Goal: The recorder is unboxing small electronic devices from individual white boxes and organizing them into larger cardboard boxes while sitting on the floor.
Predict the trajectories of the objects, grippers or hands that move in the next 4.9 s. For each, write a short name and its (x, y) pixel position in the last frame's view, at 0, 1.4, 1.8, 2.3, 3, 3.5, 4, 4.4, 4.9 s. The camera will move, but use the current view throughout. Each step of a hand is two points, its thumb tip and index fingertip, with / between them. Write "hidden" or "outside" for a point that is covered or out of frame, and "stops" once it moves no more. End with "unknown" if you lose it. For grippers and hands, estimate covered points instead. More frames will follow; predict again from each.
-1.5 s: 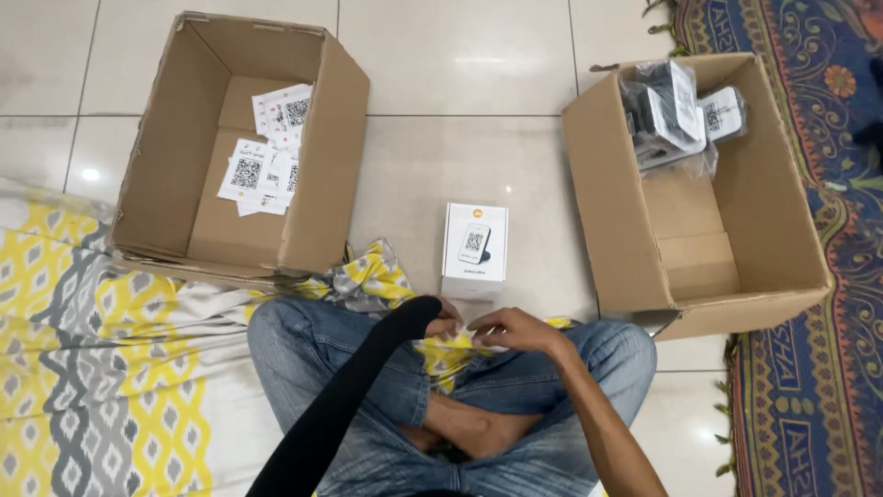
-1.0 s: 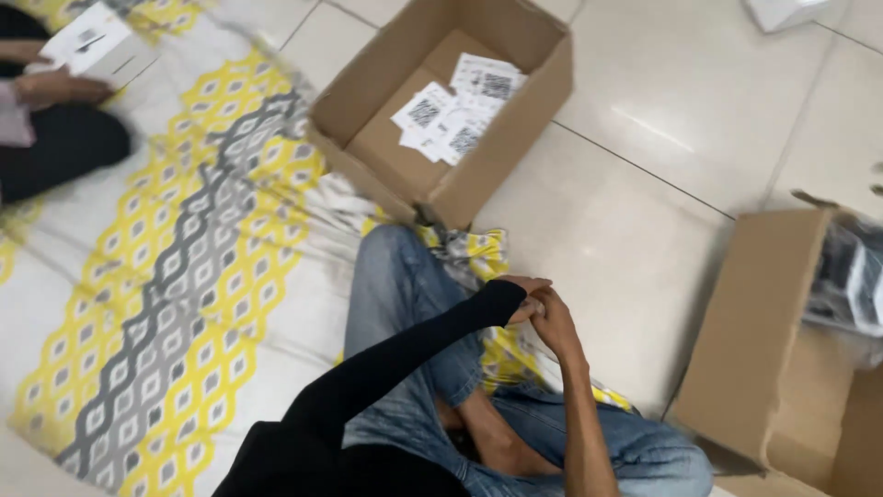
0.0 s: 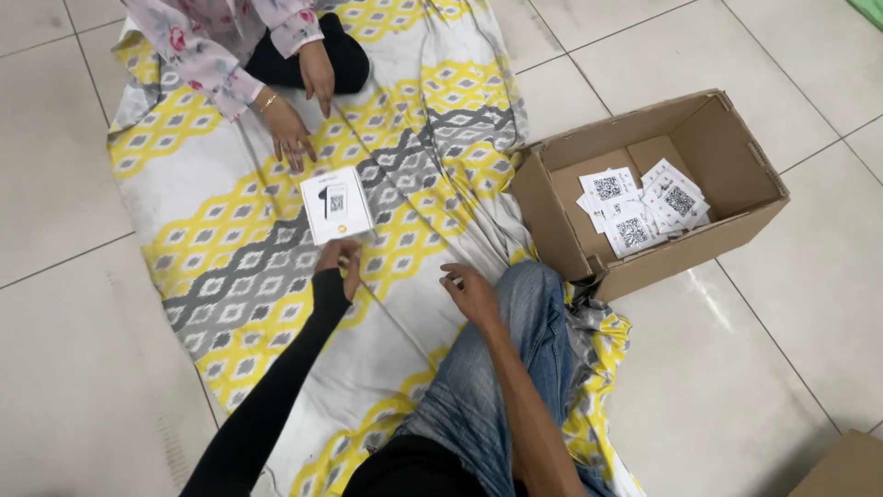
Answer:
white product box: (335, 206) (705, 462) (699, 452) (700, 440) (696, 448) (686, 426) (673, 432) (678, 423) (685, 417)
left hand: (355, 258)/(356, 249) (631, 481)/(699, 487) (637, 461)/(707, 464) (652, 452)/(668, 455) (753, 425)/(781, 428) (627, 417)/(669, 415) (632, 419)/(677, 434) (646, 414)/(670, 420) (651, 413)/(674, 420)
right hand: (443, 279)/(444, 268) (680, 478)/(677, 463) (686, 487)/(677, 459) (668, 474)/(670, 458) (650, 447)/(679, 457) (657, 464)/(689, 460) (643, 462)/(680, 461) (641, 454)/(715, 448) (648, 438)/(728, 442)

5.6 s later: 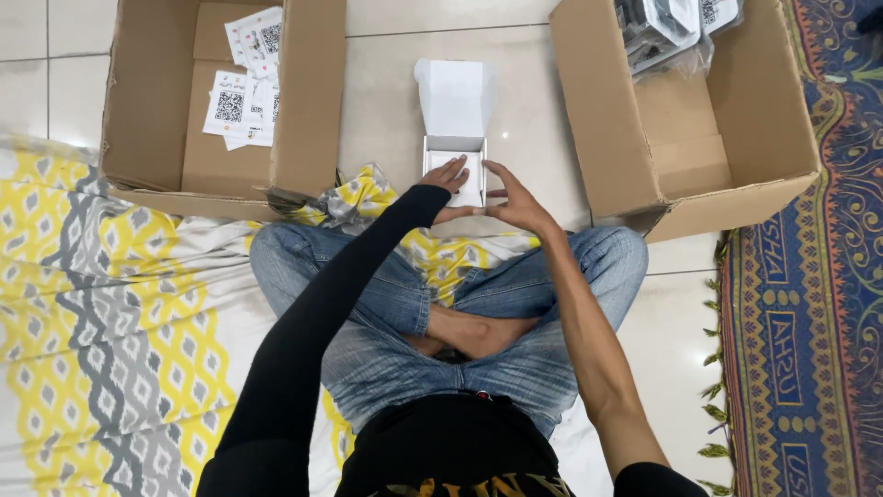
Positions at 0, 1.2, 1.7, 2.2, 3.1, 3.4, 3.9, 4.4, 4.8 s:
plastic-wrapped QR device: (660, 28) (660, 28) (660, 28) (660, 31) (660, 36) (669, 34) outside (466, 297) (423, 353)
left hand: (462, 208)/(468, 172) (446, 191)/(457, 131) (444, 189)/(455, 131) (446, 208)/(453, 154) (692, 8)/outside (663, 43)/outside (645, 77)/outside (479, 277)/(483, 252) (426, 332)/(406, 286)
right hand: (483, 212)/(488, 157) (469, 185)/(464, 129) (470, 191)/(463, 129) (471, 206)/(462, 149) (651, 35)/(631, 48) (630, 59)/(642, 42) (757, 22)/(748, 30) unknown

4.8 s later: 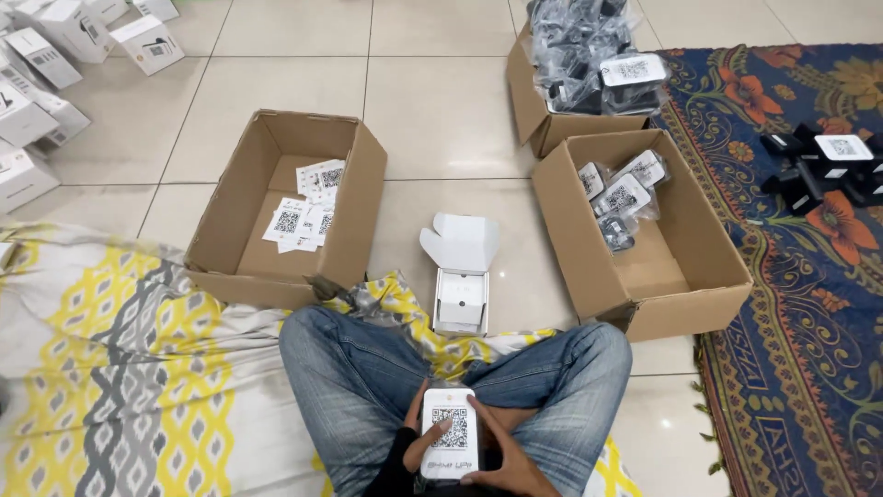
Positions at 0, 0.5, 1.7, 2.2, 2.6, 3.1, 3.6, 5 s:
plastic-wrapped QR device: (448, 435) (445, 385) (433, 273) (433, 273) (433, 273) hidden hidden hidden
QR code paper card: (287, 221) (287, 221) (287, 221) (292, 229) (406, 291) (453, 301) (450, 300) hidden
left hand: (446, 423)/(426, 380) (435, 425)/(420, 364) (320, 226)/(315, 206) (304, 245)/(279, 231) (390, 297)/(388, 294) (440, 278)/(415, 264) (439, 284)/(434, 249) (432, 341)/(422, 311)
right hand: (464, 481)/(471, 398) (468, 427)/(478, 368) (335, 271)/(329, 246) (351, 293)/(353, 291) (416, 293)/(417, 295) (473, 286)/(491, 280) (475, 282)/(478, 250) (466, 342)/(481, 315)

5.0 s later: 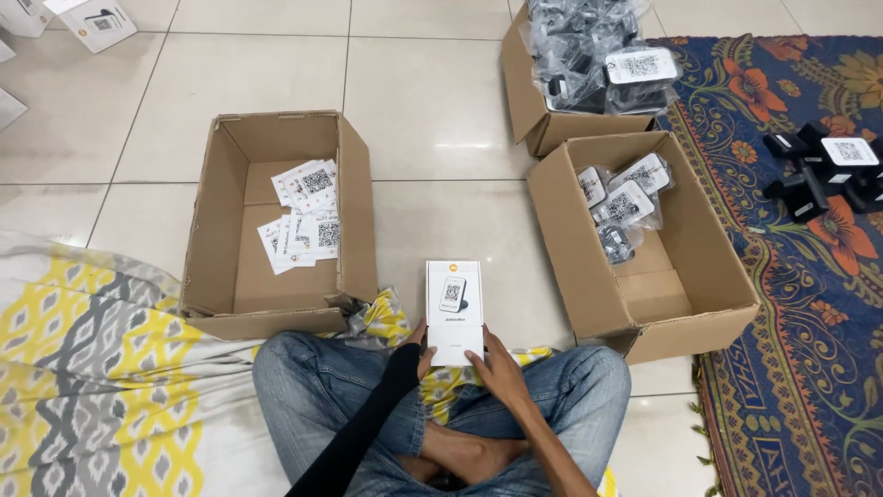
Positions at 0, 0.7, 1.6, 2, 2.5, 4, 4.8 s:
plastic-wrapped QR device: (617, 244) (617, 244) (617, 244) (617, 244) (617, 244) (539, 380) (476, 423)
left hand: (432, 349)/(420, 317) (441, 353)/(449, 337) (416, 428)/(422, 403) (408, 439)/(398, 437) (528, 430)/(500, 437) (511, 403)/(497, 354) (466, 443)/(470, 417)
right hand: (469, 353)/(484, 323) (466, 360)/(456, 330) (451, 408)/(443, 386) (466, 446)/(453, 423) (579, 419)/(574, 395) (574, 384)/(580, 368) (480, 450)/(470, 424)

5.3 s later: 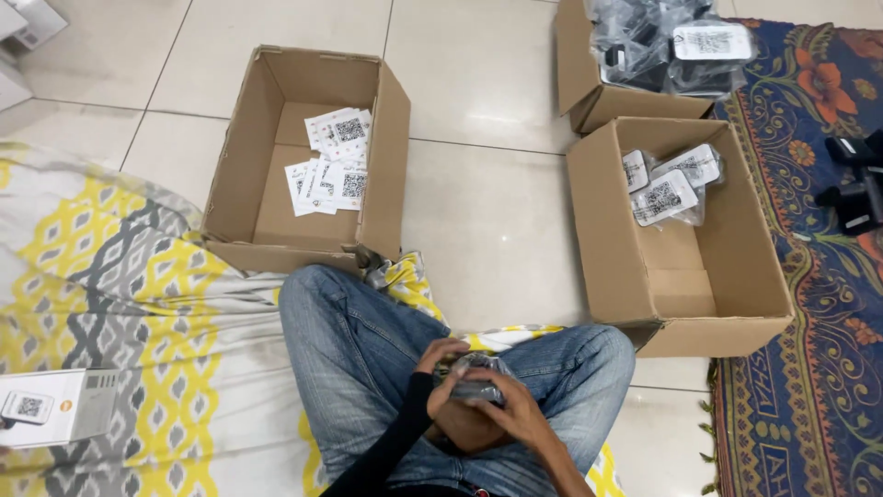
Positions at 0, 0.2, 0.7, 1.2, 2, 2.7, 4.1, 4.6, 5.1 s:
white product box: (55, 407) (55, 407) (55, 407) (55, 407) (152, 389) (241, 353) (476, 277) (476, 269) (473, 278)
plastic-wrapped QR device: (473, 380) (482, 376) (534, 303) (565, 272) stops
left hand: (462, 375)/(464, 345) (470, 393)/(461, 344) (529, 335)/(519, 286) (498, 297)/(491, 251) (61, 415)/(64, 408) (246, 400)/(221, 376) (482, 285)/(474, 273) (476, 273)/(483, 259) (463, 314)/(474, 281)
right hand: (478, 400)/(474, 372) (486, 368)/(488, 354) (550, 294)/(557, 283) (526, 296)/(525, 279) (249, 371)/(251, 339) (291, 373)/(293, 329) (478, 325)/(483, 296) (479, 334)/(478, 304) (489, 348)/(487, 314)

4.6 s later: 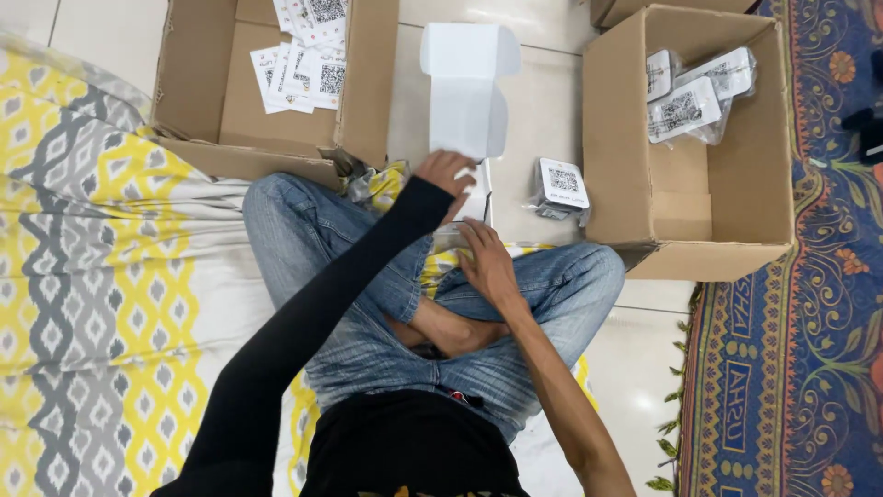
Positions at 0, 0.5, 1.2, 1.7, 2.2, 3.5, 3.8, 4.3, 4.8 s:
white product box: (459, 186) (457, 195) (454, 201) (458, 199) (467, 200) (474, 207) (474, 206) (470, 199) (470, 199)
plastic-wrapped QR device: (560, 188) (560, 188) (560, 188) (560, 188) (560, 188) (560, 188) (570, 185) (544, 213) (472, 201)
left hand: (459, 191)/(467, 175) (444, 233)/(458, 197) (448, 217)/(465, 195) (450, 218)/(461, 199) (462, 209)/(469, 198) (459, 225)/(478, 178) (479, 227)/(493, 179) (531, 244)/(528, 201) (458, 232)/(459, 197)
right hand: (460, 257)/(460, 225) (469, 272)/(468, 237) (460, 255)/(456, 240) (457, 260)/(449, 226) (451, 262)/(448, 232) (479, 229)/(484, 177) (543, 198)/(561, 174) (569, 231)/(577, 213) (486, 234)/(498, 202)

